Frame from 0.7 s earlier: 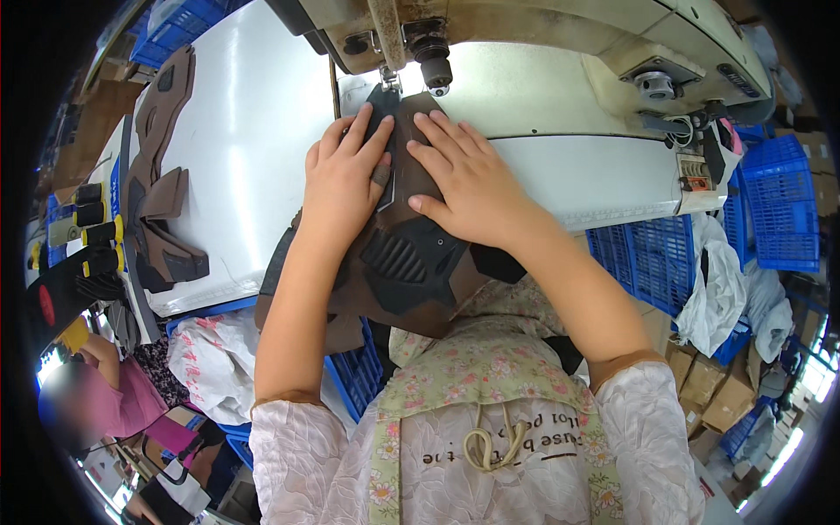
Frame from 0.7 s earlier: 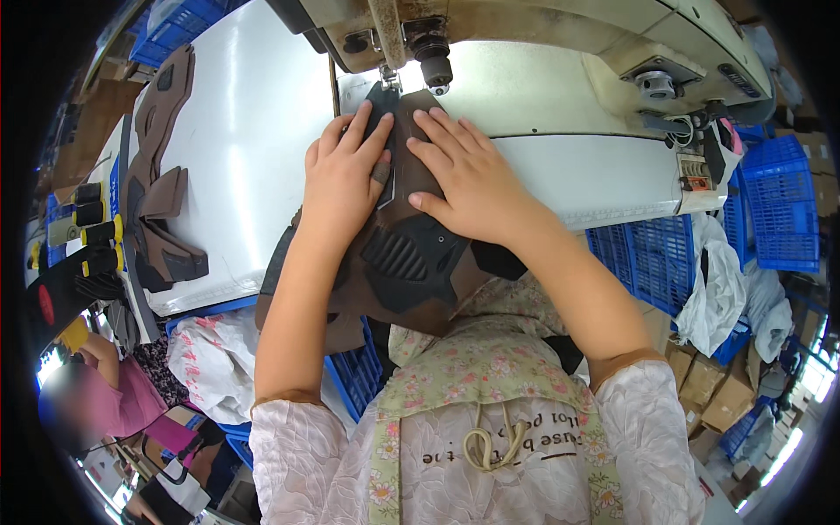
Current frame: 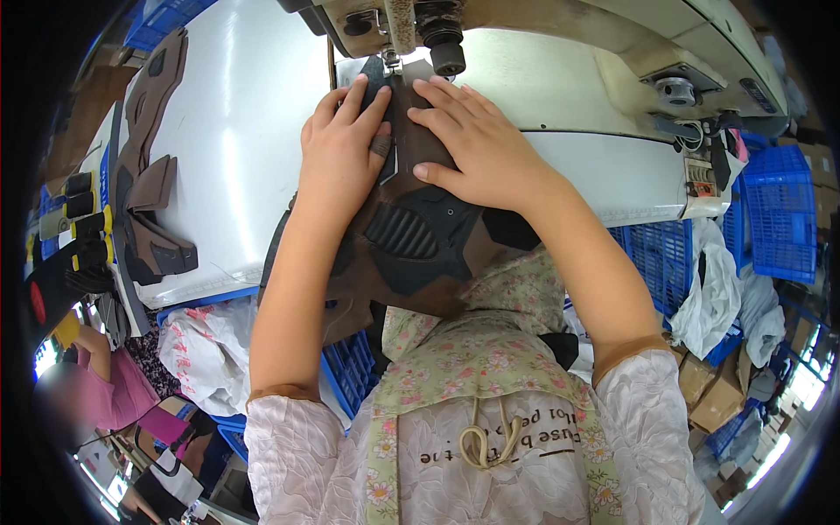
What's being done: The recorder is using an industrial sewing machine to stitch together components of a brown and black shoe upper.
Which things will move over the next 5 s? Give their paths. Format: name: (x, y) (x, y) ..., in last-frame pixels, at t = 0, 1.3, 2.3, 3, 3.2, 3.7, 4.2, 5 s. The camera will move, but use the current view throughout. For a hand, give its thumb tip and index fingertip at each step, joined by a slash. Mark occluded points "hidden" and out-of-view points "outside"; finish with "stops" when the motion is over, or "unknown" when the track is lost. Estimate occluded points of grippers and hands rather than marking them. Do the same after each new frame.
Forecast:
left hand: (377, 128)/(385, 88) (379, 132)/(384, 95) (374, 132)/(381, 94) (378, 129)/(384, 93) (380, 128)/(385, 91) (375, 129)/(389, 94) (373, 129)/(388, 94) (384, 142)/(392, 104)

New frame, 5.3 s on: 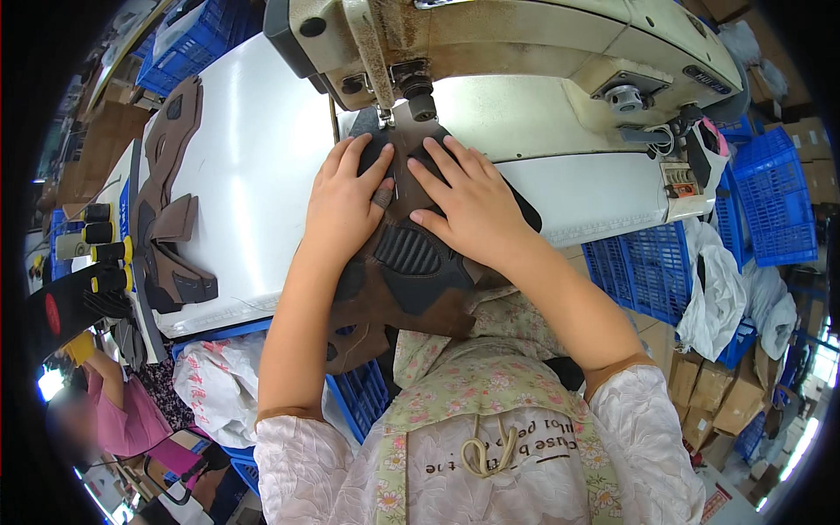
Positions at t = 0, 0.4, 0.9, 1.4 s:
left hand: (383, 181)/(391, 148) (370, 189)/(388, 148) (349, 195)/(383, 161) (352, 199)/(386, 162)
right hand: (417, 214)/(418, 165) (420, 201)/(422, 154) (417, 221)/(409, 186) unknown

